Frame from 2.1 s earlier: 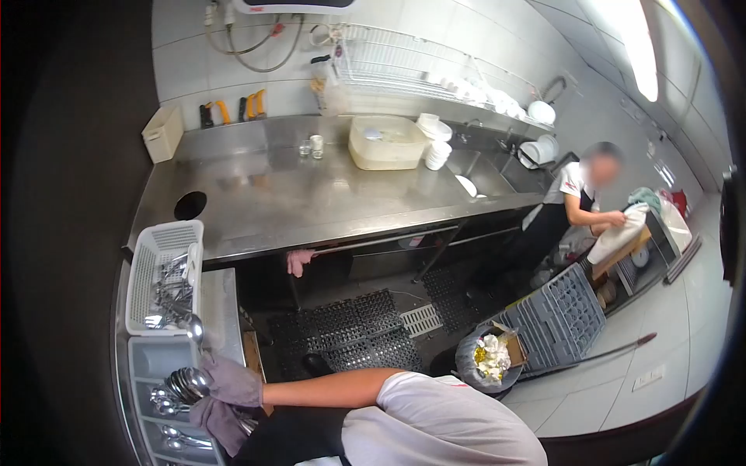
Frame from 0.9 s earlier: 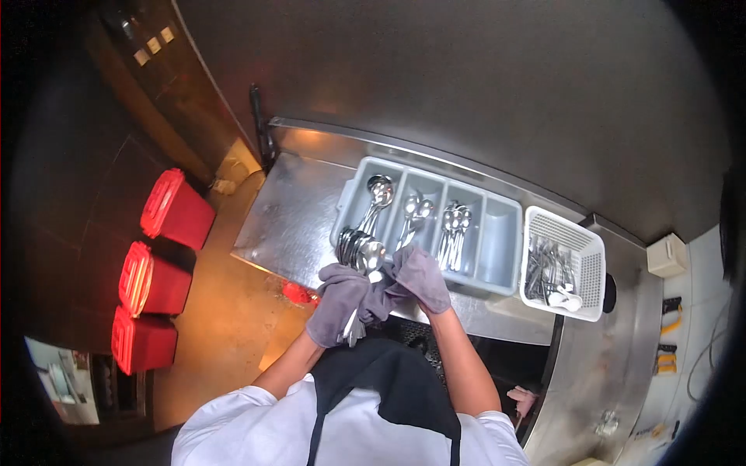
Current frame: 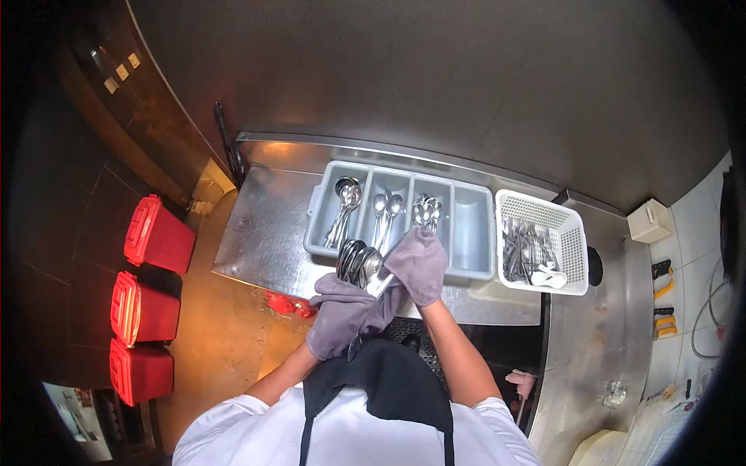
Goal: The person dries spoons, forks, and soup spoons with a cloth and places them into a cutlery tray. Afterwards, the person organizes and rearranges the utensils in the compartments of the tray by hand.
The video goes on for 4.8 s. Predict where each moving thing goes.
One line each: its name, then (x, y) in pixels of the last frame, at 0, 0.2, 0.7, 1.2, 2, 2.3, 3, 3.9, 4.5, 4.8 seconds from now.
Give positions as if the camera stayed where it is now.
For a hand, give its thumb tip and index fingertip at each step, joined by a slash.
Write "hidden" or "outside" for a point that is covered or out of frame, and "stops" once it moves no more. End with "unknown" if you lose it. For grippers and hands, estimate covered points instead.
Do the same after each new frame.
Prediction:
purple-grey drying cloth: (375, 299) (368, 304) (376, 290) (386, 296) (367, 299) (350, 297) (373, 290) (328, 291) (351, 283) (382, 290)
bunch of steel spoons: (358, 266) (360, 257) (368, 255) (378, 259) (364, 260) (344, 255) (372, 258) (307, 258) (346, 256) (368, 257)
steel spoon: (382, 282) (406, 244) hidden hidden hidden hidden hidden hidden hidden hidden
steel spoon: hidden hidden hidden (398, 274) (407, 242) hidden hidden hidden hidden hidden
left hand: (358, 311)/(363, 311) (365, 306)/(372, 305) (376, 303)/(382, 294) (376, 302)/(379, 300) (368, 306)/(376, 298) (354, 303)/(360, 291) (359, 300)/(364, 297) (324, 297)/(329, 296) (355, 301)/(357, 303) (371, 302)/(375, 300)
right hand: (395, 254)/(406, 244) (391, 267)/(393, 262) (387, 271)/(390, 269) (402, 276)/(409, 265) (388, 271)/(385, 268) (372, 253)/(365, 255) (411, 248)/(414, 247) (342, 240)/(340, 240) (373, 244)/(374, 239) (432, 235)/(432, 235)

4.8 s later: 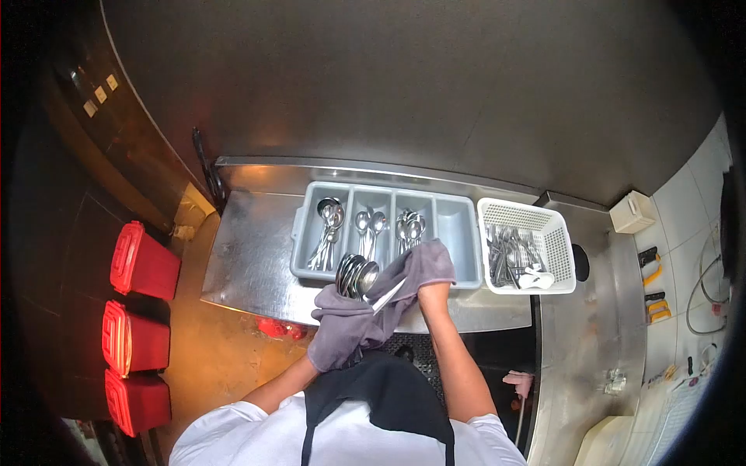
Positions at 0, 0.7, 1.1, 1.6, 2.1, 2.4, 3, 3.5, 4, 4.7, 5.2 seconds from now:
purple-grey drying cloth: (373, 310) (353, 325) (352, 317) (368, 322) (384, 322) (384, 324) (391, 314) (331, 329) (328, 340) (326, 332) (362, 327)
bunch of steel spoons: (357, 278) (330, 282) (348, 286) (372, 286) (388, 289) (391, 286) (375, 268) (305, 294) (297, 306) (240, 280) (326, 277)
steel spoon: (389, 294) (388, 265) hidden hidden hidden hidden hidden hidden hidden hidden hidden
left hand: (364, 322)/(367, 320) (337, 320)/(342, 317) (340, 321)/(335, 320) (370, 333)/(373, 328) (383, 345)/(381, 344) (383, 341)/(381, 340) (372, 334)/(380, 323) (327, 343)/(323, 340) (326, 340)/(322, 348) (263, 310)/(265, 315) (308, 308)/(304, 316)
right hand: (418, 251)/(418, 251) (381, 295)/(379, 296) (377, 285)/(378, 268) (384, 295)/(395, 272) (416, 288)/(420, 275) (459, 279)/(456, 271) (420, 296)/(421, 280) (313, 310)/(301, 286) (319, 331)/(313, 303) (465, 324)/(438, 321) (437, 295)/(413, 286)

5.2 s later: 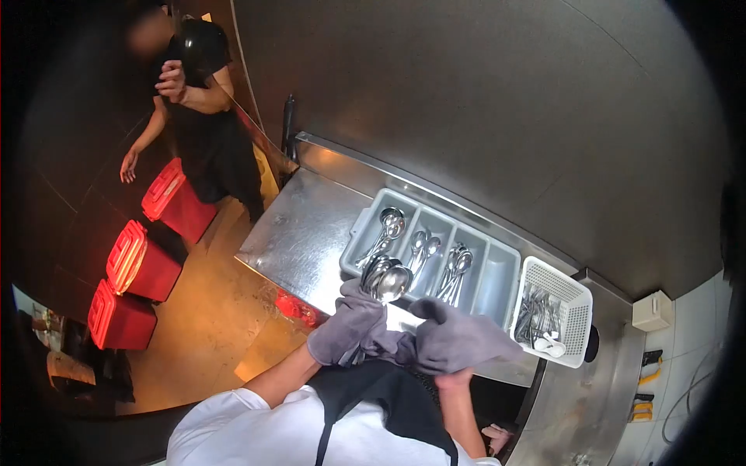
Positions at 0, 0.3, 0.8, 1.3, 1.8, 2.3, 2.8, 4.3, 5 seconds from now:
purple-grey drying cloth: (402, 338) (384, 329) (348, 319) (375, 342) (437, 340) (408, 341) (395, 339) (402, 346) (396, 362)
bunch of steel spoons: (385, 282) (392, 301) (331, 297) (374, 306) (444, 315) (402, 305) (394, 307) (398, 321) (392, 329)
steel spoon: hidden hidden hidden hidden hidden (437, 286) (423, 259) hidden hidden
left hand: (357, 305)/(351, 311) (379, 351)/(373, 346) (312, 313)/(307, 313) (383, 351)/(387, 349) (448, 359)/(445, 357) (411, 343)/(410, 340) (401, 343)/(398, 346) (415, 361)/(404, 361) (412, 371)/(409, 371)
right hand: (478, 330)/(459, 315) (409, 312)/(415, 293) (374, 294)/(377, 277) (404, 301)/(410, 299) (471, 278)/(467, 273) (429, 307)/(420, 304) (412, 300)/(411, 290) (441, 278)/(431, 278) (410, 327)/(400, 313)

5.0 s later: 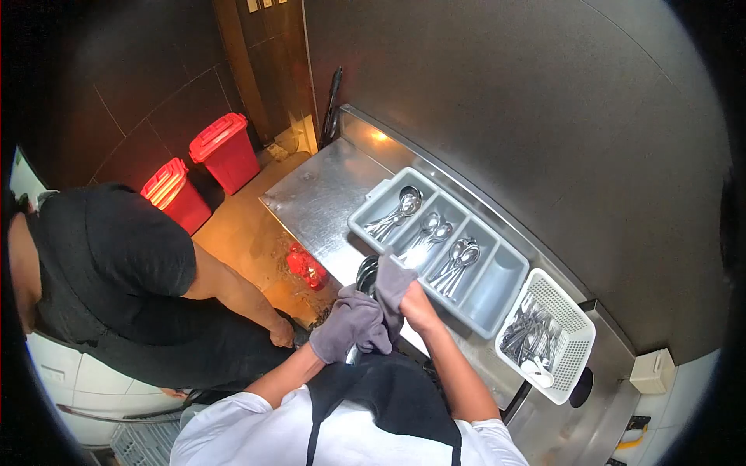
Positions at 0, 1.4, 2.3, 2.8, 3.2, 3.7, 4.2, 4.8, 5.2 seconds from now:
purple-grey drying cloth: (364, 315) (379, 335) (386, 306) (403, 303) (411, 307) (409, 315) (377, 315) (391, 310) (395, 316)
bunch of steel spoons: (368, 277) (399, 296) (401, 270) (417, 266) (417, 272) (420, 286) (381, 275) (400, 276) (417, 289)
steel spoon: hidden hidden hidden hidden hidden (429, 298) (411, 257) hidden hidden
steel spoon: hidden hidden hidden hidden hidden hidden hidden (408, 301) (416, 283)
left hand: (376, 328)/(373, 326) (392, 339)/(396, 336) (397, 312)/(393, 311) (416, 301)/(411, 301) (418, 314)/(416, 312) (416, 319)/(413, 318) (387, 312)/(381, 311) (387, 304)/(387, 308) (408, 306)/(399, 309)
right hand: (387, 283)/(383, 270) (416, 312)/(409, 305) (432, 274)/(427, 268) (446, 268)/(433, 273) (443, 278)/(438, 274) (454, 266)/(444, 261) (399, 283)/(390, 284) (429, 282)/(421, 278) (437, 283)/(437, 269)

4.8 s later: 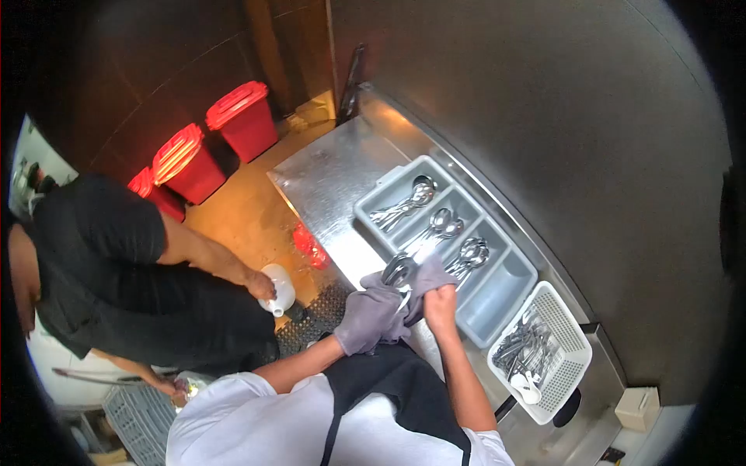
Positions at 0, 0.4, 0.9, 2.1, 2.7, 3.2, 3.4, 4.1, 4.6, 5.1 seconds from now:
purple-grey drying cloth: (385, 309) (387, 316) (370, 318) (392, 311) (356, 308) (348, 301) (365, 297) (387, 307) (386, 301) (378, 297)
bunch of steel spoons: (399, 274) (412, 294) (381, 281) (405, 293) (355, 270) (355, 259) (368, 265) (408, 271) (414, 274) (416, 272)
steel spoon: (403, 302) (414, 284) (430, 258) hidden hidden hidden hidden hidden hidden hidden
round steel soup spoon: hidden hidden hidden hidden (397, 251) (410, 196) stops
left hand: (381, 302)/(380, 305) (400, 310)/(390, 312) (384, 314)/(386, 314) (395, 323)/(390, 323) (369, 305)/(368, 301) (353, 305)/(353, 305) (371, 311)/(372, 312) (399, 332)/(396, 313) (397, 308)/(397, 301) (389, 296)/(389, 286)
right hand: (428, 285)/(420, 279) (436, 288)/(439, 271) (400, 296)/(391, 289) (427, 278)/(428, 265) (384, 285)/(371, 275) (377, 268)/(373, 264) (402, 265)/(396, 262) (421, 286)/(416, 284) (415, 283)/(420, 271) (430, 283)/(433, 277)

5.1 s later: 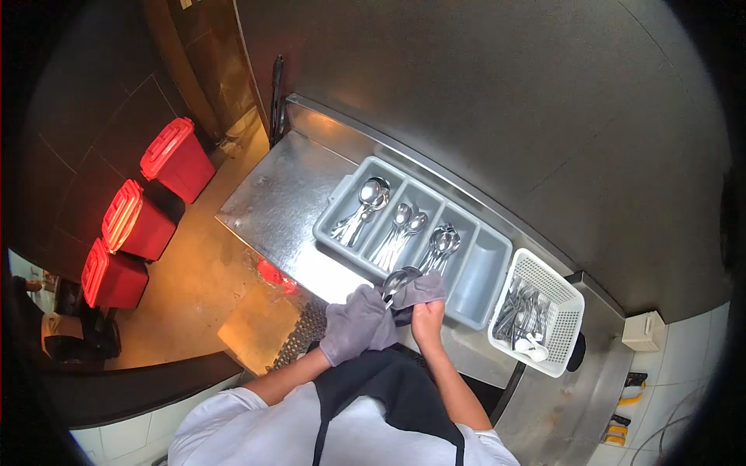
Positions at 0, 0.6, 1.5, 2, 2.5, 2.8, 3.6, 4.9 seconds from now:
purple-grey drying cloth: (368, 319) (360, 317) (317, 300) (336, 309) (359, 317) (381, 308) (369, 352) (396, 408)
steel spoon: hidden hidden (331, 262) (373, 251) (406, 270) hidden hidden hidden
white ceramic soup spoon: (532, 348) (532, 348) (532, 348) (532, 348) (532, 348) (532, 348) (527, 346) (551, 342)
left hand: (379, 316)/(376, 306) (372, 320)/(374, 307) (326, 297)/(321, 297) (355, 311)/(357, 292) (372, 318)/(375, 310) (389, 314)/(397, 306) (362, 326)/(344, 319) (398, 387)/(375, 383)
right hand: (415, 290)/(415, 282) (413, 263)/(416, 250) (341, 263)/(336, 252) (372, 268)/(361, 272) (392, 289)/(384, 289) (434, 277)/(424, 275) (538, 339)/(537, 336) (515, 338)/(516, 334)

